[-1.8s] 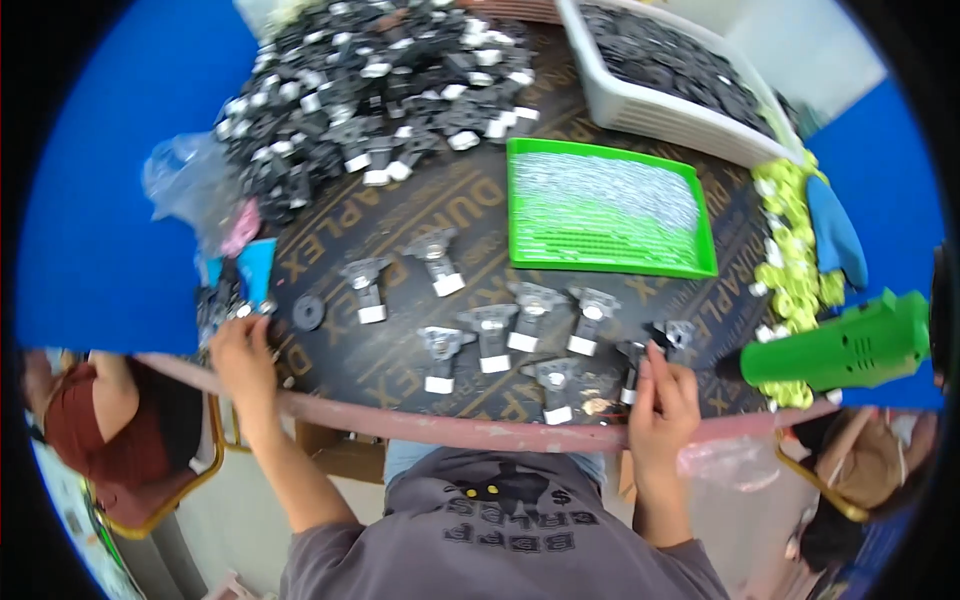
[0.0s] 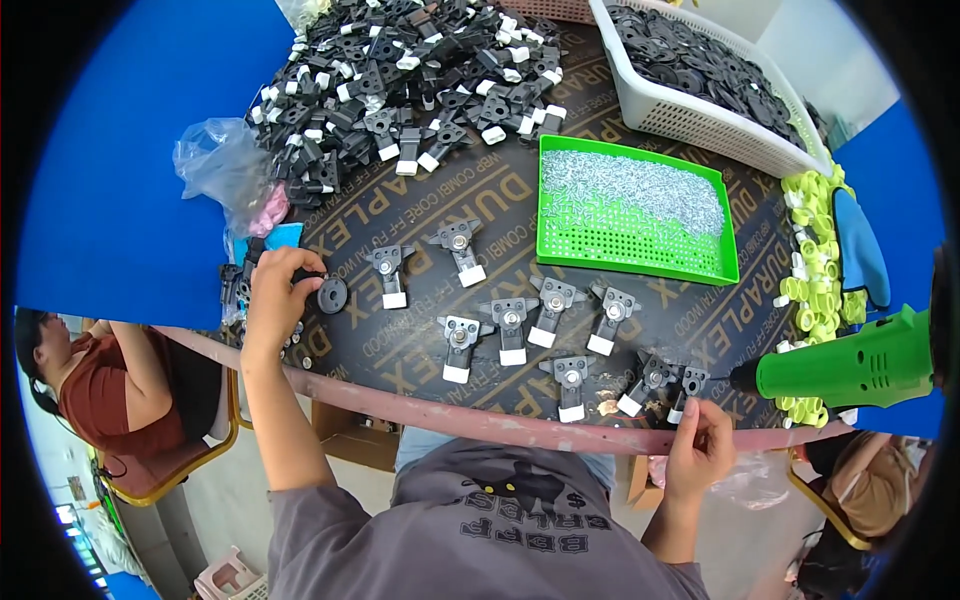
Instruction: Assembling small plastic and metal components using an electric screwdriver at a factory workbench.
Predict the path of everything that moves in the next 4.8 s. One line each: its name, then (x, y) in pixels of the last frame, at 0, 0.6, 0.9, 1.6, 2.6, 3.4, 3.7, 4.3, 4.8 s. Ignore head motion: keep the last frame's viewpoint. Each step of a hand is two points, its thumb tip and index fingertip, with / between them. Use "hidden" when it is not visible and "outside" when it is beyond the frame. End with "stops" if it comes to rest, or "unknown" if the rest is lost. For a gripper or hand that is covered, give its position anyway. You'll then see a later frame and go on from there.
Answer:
small metal bushing: hidden hidden (659, 427) (692, 377) hidden (692, 379) stops
bunch of black brackets with white tips: hidden hidden hidden hidden hidden (326, 171) (365, 203) stops
left hand: (313, 282)/(314, 266) (534, 415)/(538, 409) (641, 429)/(649, 417) (627, 412)/(648, 356) (609, 420)/(630, 360) (334, 204)/(308, 147) (323, 219)/(315, 165) (549, 222)/(569, 194) (523, 243)/(541, 224)
right hand: (689, 403)/(692, 403) (585, 460)/(611, 433) (652, 430)/(661, 423) (687, 383)/(692, 385) (679, 400)/(692, 381) (697, 401)/(700, 386) (698, 401)/(701, 385) (828, 161)/(829, 156) (708, 117)/(708, 75)

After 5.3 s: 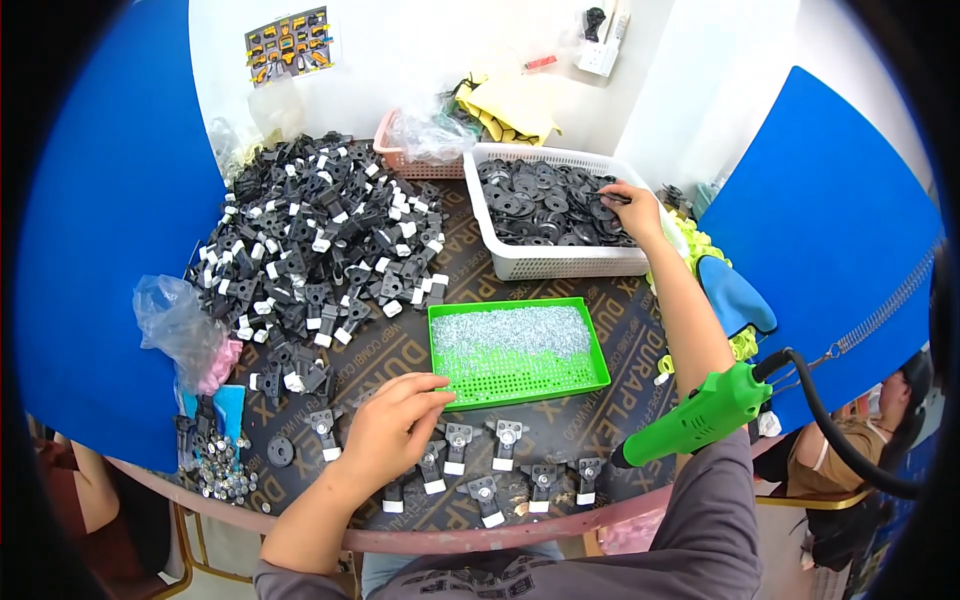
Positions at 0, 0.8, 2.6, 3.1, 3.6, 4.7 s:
stack of black plastic discs: (614, 201) (745, 389) (573, 524) (547, 548) (539, 558) (546, 552)
black plastic disc: hidden hidden (611, 508) (597, 530) (583, 469) (593, 464)
left hand: (438, 409)/(448, 396) (581, 515)/(607, 497) (590, 495)/(598, 505) (577, 531)/(576, 532) (564, 544)/(567, 554) (564, 538)/(576, 537)
right hand: (601, 198)/(601, 188) (726, 362)/(724, 347) (603, 499)/(600, 477) (603, 539)/(621, 513) (591, 457)/(593, 449) (565, 519)/(564, 510)

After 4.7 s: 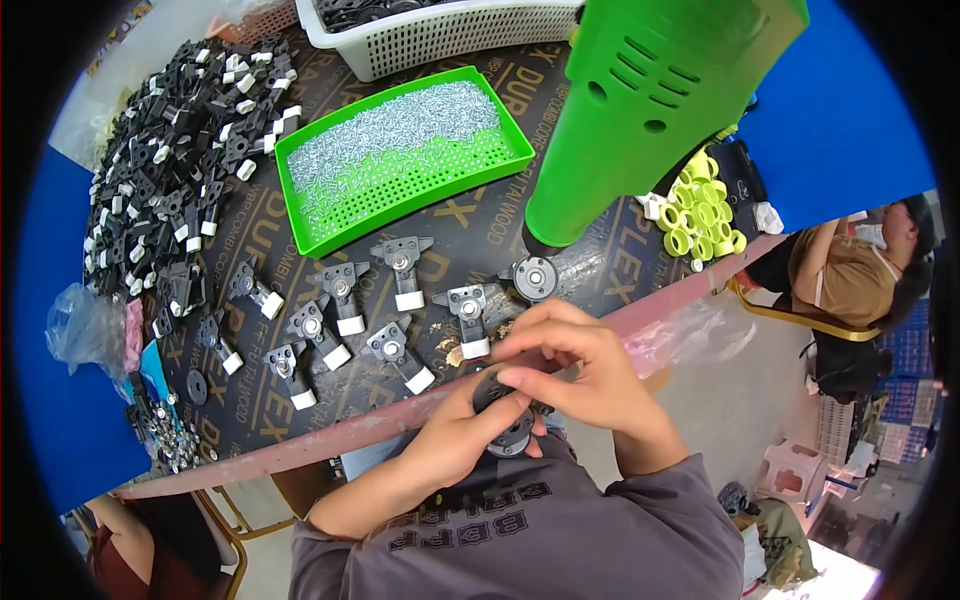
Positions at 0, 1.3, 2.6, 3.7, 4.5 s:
stack of black plastic discs: (504, 415) (314, 320) (278, 327) (283, 322) (239, 320)
black plastic disc: (498, 394) (456, 313) stops
black plastic disc: hidden (352, 291) (409, 262) (403, 250) (403, 250)
black plastic disc: hidden hidden hidden (333, 299) (402, 352)
left hand: (523, 392)/(542, 386) (331, 293)/(348, 269) (246, 280)/(288, 274) (283, 277)/(319, 265) (231, 294)/(262, 256)
right hand: (514, 366)/(509, 353) (392, 312)/(389, 275) (419, 245)/(414, 222) (362, 304)/(348, 269) (417, 389)/(391, 333)

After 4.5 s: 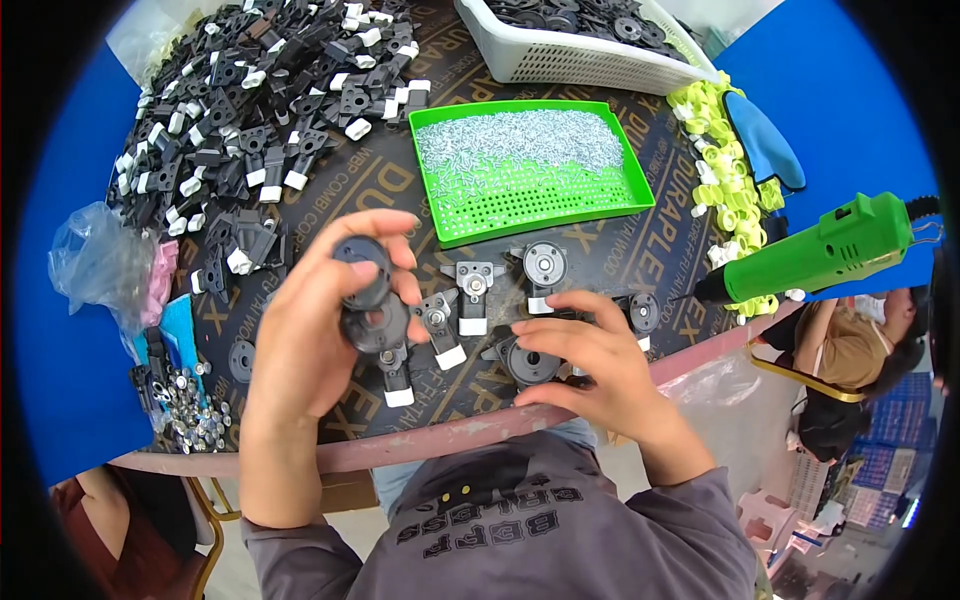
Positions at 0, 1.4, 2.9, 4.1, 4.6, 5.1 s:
stack of black plastic discs: (369, 297) (400, 316) hidden hidden hidden hidden
black plastic disc: (533, 360) (487, 387) stops
black plastic disc: hidden (473, 293) (780, 510) hidden hidden hidden
black plastic disc: hidden hidden (398, 296) (446, 297) (479, 314) (468, 280)
left hand: (375, 265)/(408, 230) (456, 300)/(452, 277) (408, 298)/(409, 242) (462, 341)/(451, 267) (490, 355)/(492, 280) (448, 285)/(432, 295)
right hand: (529, 396)/(527, 340) (497, 295)/(488, 259) (764, 526)/(784, 523) (814, 305)/(816, 298) (518, 334)/(507, 310) (472, 319)/(454, 234)

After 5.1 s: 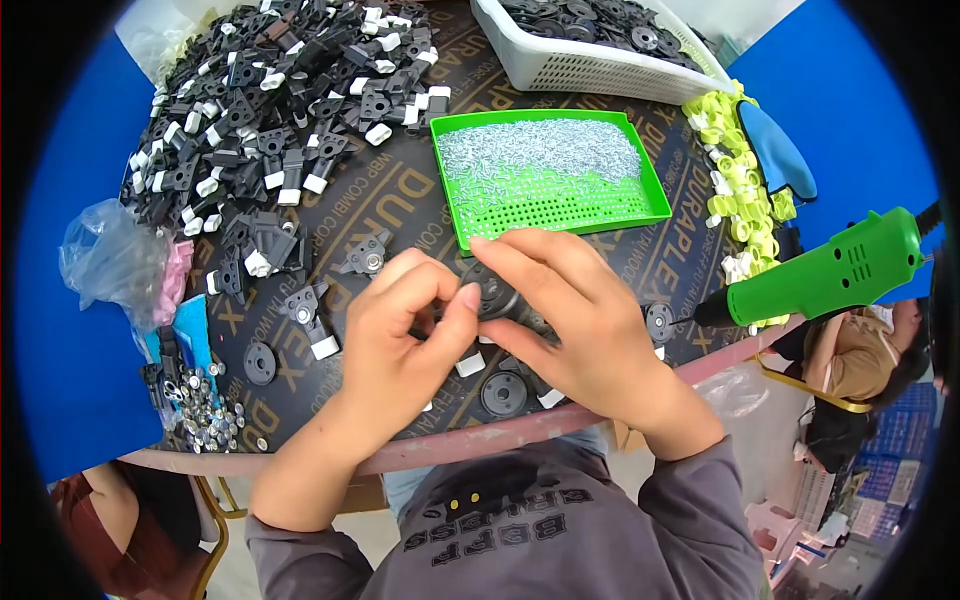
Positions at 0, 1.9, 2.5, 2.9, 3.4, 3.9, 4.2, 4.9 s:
black plastic disc: hidden hidden (595, 268) (546, 367) (537, 364) (540, 361) (555, 348) hidden
left hand: (472, 294)/(455, 303) (503, 1)/outside (562, 275)/(576, 261) (459, 353)/(471, 327) (464, 392)/(459, 373) (468, 399)/(472, 396) (479, 400)/(477, 384) (460, 340)/(435, 344)
right hand: (495, 328)/(481, 245) (501, 460)/(503, 437) (558, 338)/(604, 223) (559, 394)/(532, 344) (554, 389)/(524, 347) (553, 392)/(533, 336) (560, 378)/(553, 321) (488, 374)/(481, 309)

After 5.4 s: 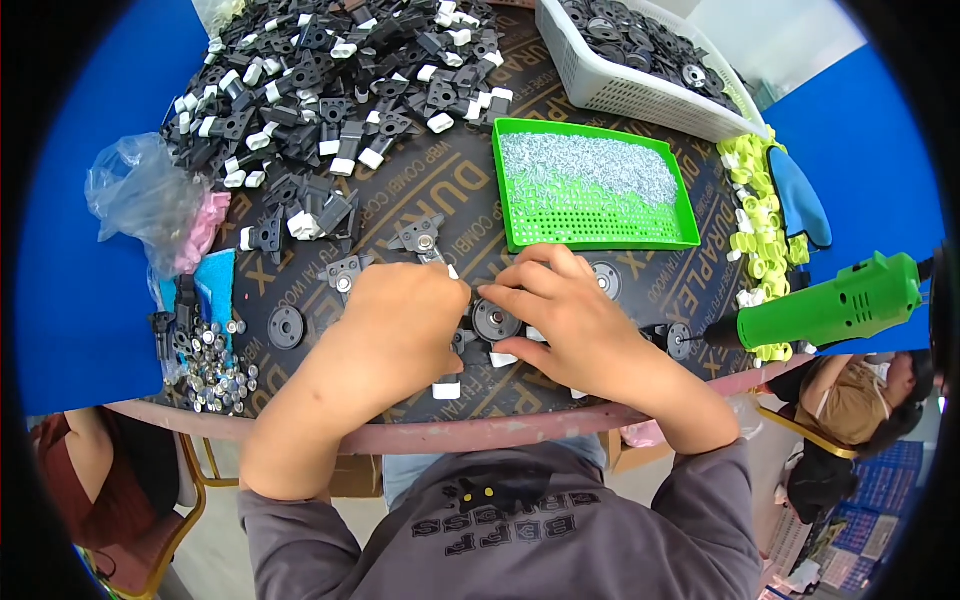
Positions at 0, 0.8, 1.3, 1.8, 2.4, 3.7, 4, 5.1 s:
black plastic disc: hidden hidden hidden (600, 187) (547, 247) (427, 240) stops
black plastic disc: hidden hidden hidden (573, 184) (491, 225) hidden hidden (383, 198)
left hand: (448, 363)/(439, 323) (606, 45)/(617, 16) (600, 3)/(608, 2) (578, 163)/(588, 153) (470, 223)/(484, 209) (391, 250)/(391, 233) (394, 248)/(394, 231) (362, 196)/(393, 160)
right hand: (511, 349)/(490, 293) (493, 389)/(480, 340) (497, 362)/(490, 332) (590, 248)/(597, 206) (544, 283)/(566, 278) (448, 270)/(413, 220) (446, 263)/(417, 195) (429, 233)/(424, 190)

